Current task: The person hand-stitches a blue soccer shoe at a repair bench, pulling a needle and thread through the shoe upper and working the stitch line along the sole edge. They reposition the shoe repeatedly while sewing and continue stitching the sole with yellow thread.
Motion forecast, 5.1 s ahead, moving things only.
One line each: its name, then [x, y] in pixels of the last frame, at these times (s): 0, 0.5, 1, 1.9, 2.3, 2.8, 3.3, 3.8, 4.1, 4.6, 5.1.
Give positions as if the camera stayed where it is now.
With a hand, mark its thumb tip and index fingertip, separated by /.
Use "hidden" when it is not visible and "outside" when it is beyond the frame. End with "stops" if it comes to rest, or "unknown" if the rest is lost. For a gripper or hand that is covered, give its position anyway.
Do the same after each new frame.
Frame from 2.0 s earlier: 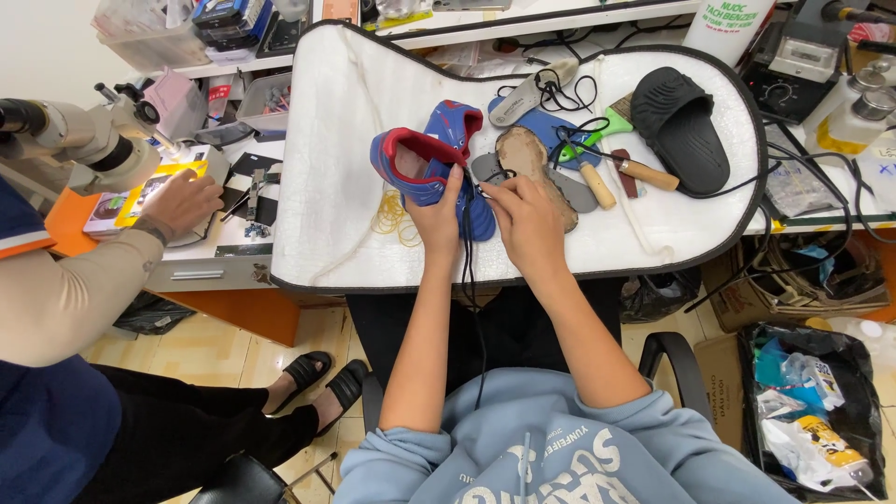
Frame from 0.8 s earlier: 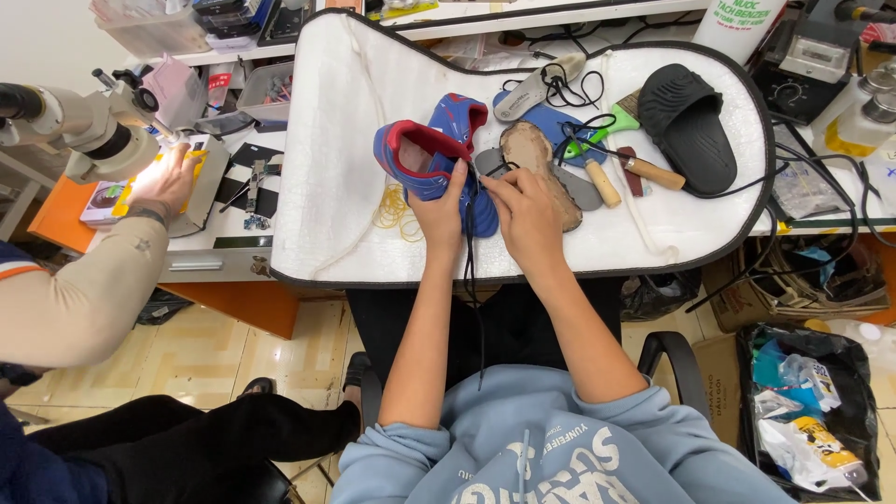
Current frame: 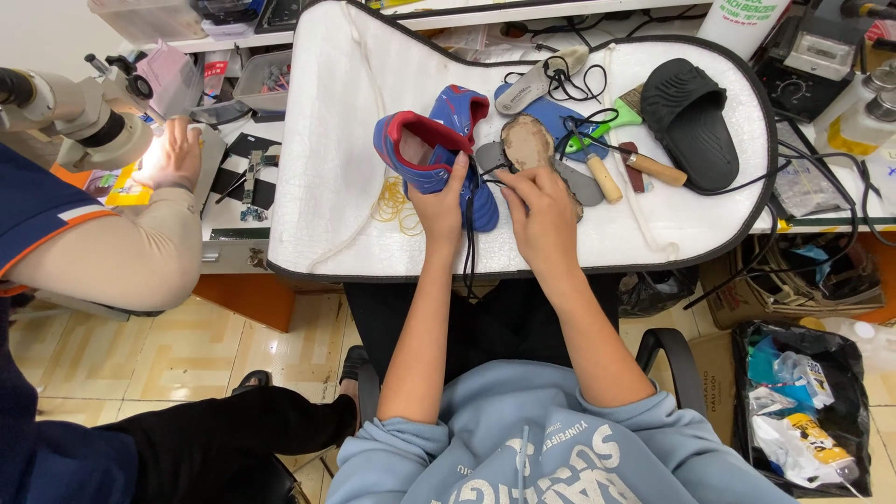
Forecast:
black shoelace: [470, 245] [470, 243] [471, 232] [469, 230] [468, 228] [470, 224] [470, 221] [497, 173] [495, 169] stops
right hand: [505, 188]/[497, 175] [499, 182]/[483, 177] [514, 188]/[510, 171] [495, 184]/[484, 180] [509, 183]/[505, 173] [503, 179]/[492, 177] [503, 189]/[498, 178] [518, 179]/[510, 171] [504, 188]/[496, 178] [534, 175]/[527, 167] [496, 183]/[490, 179]

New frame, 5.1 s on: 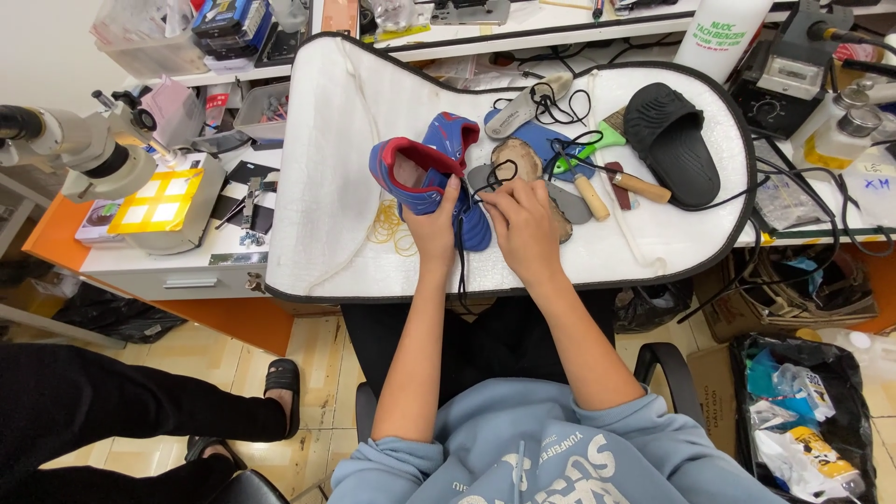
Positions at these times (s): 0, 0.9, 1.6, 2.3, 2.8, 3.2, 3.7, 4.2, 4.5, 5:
black shoelace: [480, 189] [481, 190] [484, 197] [490, 194] [489, 187] [497, 188] [504, 198] stops
thin black hook tool with yellow end: hidden [477, 197] hidden hidden [482, 204] [488, 220] [496, 239] [502, 256] [499, 256] [488, 256]
right hand: [487, 202]/[481, 198] [487, 201]/[478, 200] [513, 208]/[507, 200] [532, 197]/[527, 189] [489, 211]/[482, 204] [542, 189]/[534, 181] [570, 226]/[568, 226] [493, 223]/[489, 223] [484, 222]/[482, 224] [473, 221]/[474, 225]

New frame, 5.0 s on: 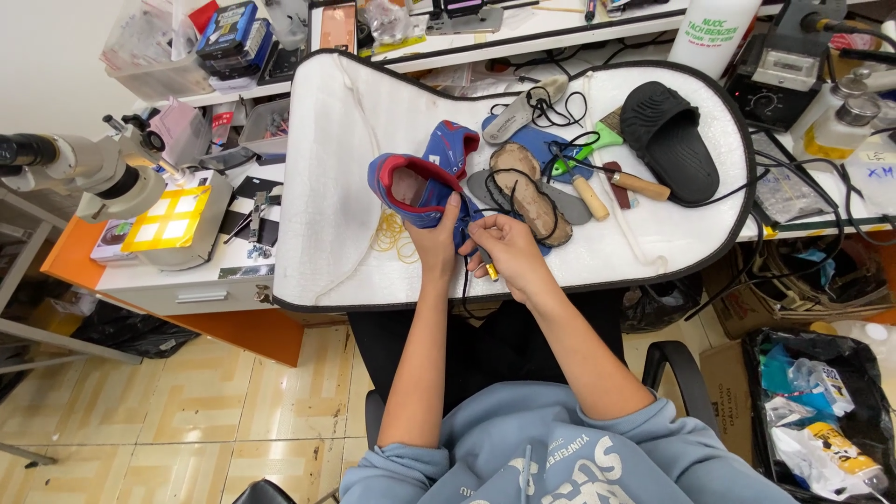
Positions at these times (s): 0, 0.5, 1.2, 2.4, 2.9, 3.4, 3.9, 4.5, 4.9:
black shoelace: [496, 206] [495, 201] [493, 212] [492, 206] [480, 194] [481, 202] [482, 205] [483, 209] [481, 212]
thin black hook tool with yellow end: [486, 260] [488, 249] [502, 268] [474, 213] [483, 226] [492, 239] [501, 252] [507, 266] [496, 263]
left hand: [465, 198]/[425, 179] [459, 194]/[423, 177] [462, 202]/[428, 182] [457, 193]/[415, 180] [441, 197]/[411, 183] [470, 197]/[415, 175] [475, 195]/[419, 174] [477, 200]/[417, 176] [479, 204]/[422, 179]
right hand: [468, 227]/[470, 230] [478, 227]/[475, 226] [483, 236]/[481, 239] [479, 218]/[475, 235] [467, 234]/[462, 254] [479, 242]/[473, 265] [488, 252]/[490, 266] [493, 227]/[486, 252] [483, 224]/[477, 249]

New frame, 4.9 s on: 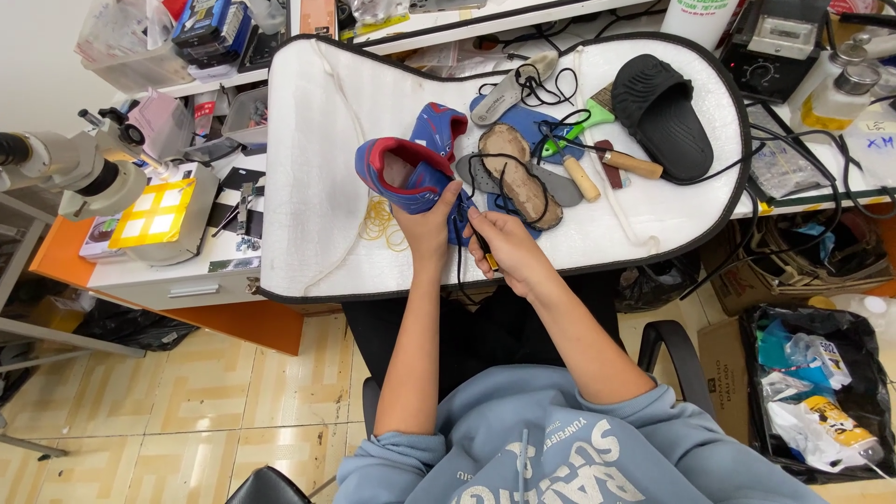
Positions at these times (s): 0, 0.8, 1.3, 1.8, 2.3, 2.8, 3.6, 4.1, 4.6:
black shoelace: [468, 196] [458, 214] [461, 216] [462, 215] [460, 216] [455, 234] [479, 246] [482, 260] [483, 248]
thin black hook tool with yellow end: [484, 248] [447, 249] [521, 270] [486, 247] [480, 246] [452, 275] [515, 294] [544, 350] [547, 322]
right hand: [471, 209]/[465, 234] [449, 252]/[454, 272] [503, 264]/[509, 283] [472, 208]/[469, 232] [472, 213]/[462, 227] [456, 273]/[464, 291] [523, 309]/[535, 322] [528, 337]/[549, 335] [522, 301]/[504, 296]

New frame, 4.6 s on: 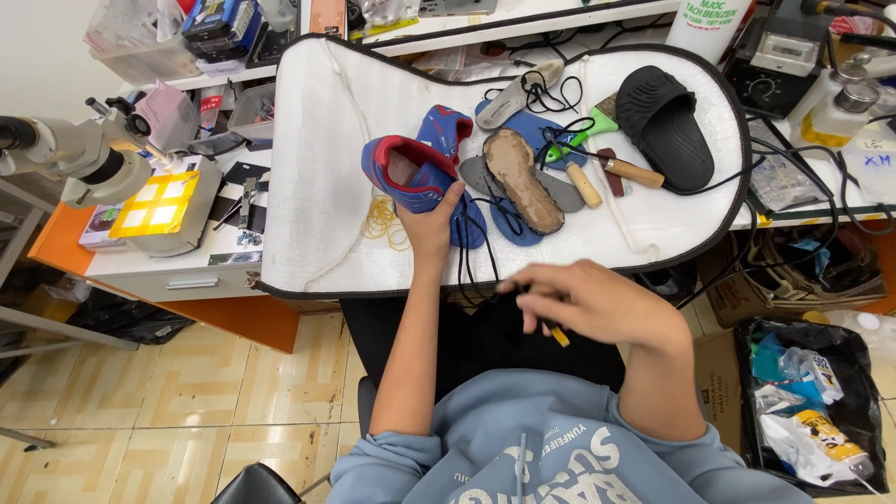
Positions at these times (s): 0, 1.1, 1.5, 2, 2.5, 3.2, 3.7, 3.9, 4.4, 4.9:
blue soccer shoe with red lining: [417, 178] [418, 181] [414, 174] [411, 154] [414, 164] [396, 174] [408, 188] stops
black shoelace: [484, 249] [459, 249] [469, 243] [475, 197] [475, 197] [476, 246] [469, 251] [462, 261] [456, 261] [463, 269]
thin black hook tool with yellow end: [547, 322] hidden hidden [666, 199] [629, 177] [659, 177] [514, 237] [501, 243] [496, 248] [481, 320]
left hand: [468, 186]/[408, 161] [471, 189]/[410, 160] [456, 171]/[420, 155] [451, 151]/[410, 139] [456, 163]/[423, 153] [450, 184]/[393, 162] [457, 195]/[403, 171] stops
right hand: [524, 300]/[506, 295] [464, 246]/[462, 261] [490, 343]/[511, 345] [677, 195]/[670, 197] [642, 185]/[635, 180] [656, 163]/[635, 164] [491, 224]/[486, 218] [480, 226]/[474, 219] [481, 230]/[473, 218] [460, 322]/[450, 337]

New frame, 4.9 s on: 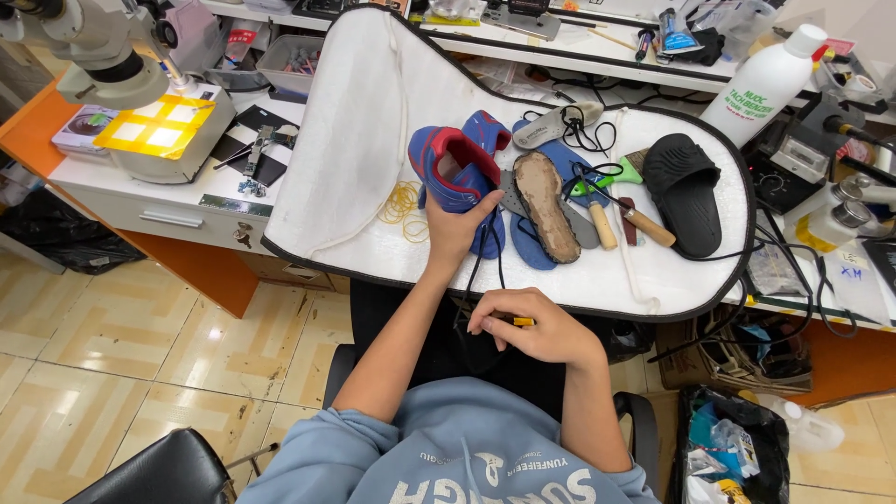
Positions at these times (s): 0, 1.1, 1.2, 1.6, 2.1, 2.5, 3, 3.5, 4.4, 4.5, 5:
black shoelace: [500, 266] [488, 289] [498, 292] [497, 320] [501, 316] [499, 316] [503, 310] [503, 314] [504, 305] stops
thin black hook tool with yellow end: [507, 321] [448, 408] [474, 390] [662, 324] [545, 270] [533, 264] [526, 237] [546, 258] [560, 252] [520, 227] [514, 222]
right hand: [484, 319]/[471, 331] [433, 437]/[433, 449] [454, 419]/[452, 429] [638, 312]/[625, 296] [533, 262]/[529, 242] [527, 258]/[521, 237] [534, 252]/[524, 232] [538, 247]/[531, 229] [555, 237]/[549, 218] [534, 244]/[521, 227] [527, 238]/[512, 220]

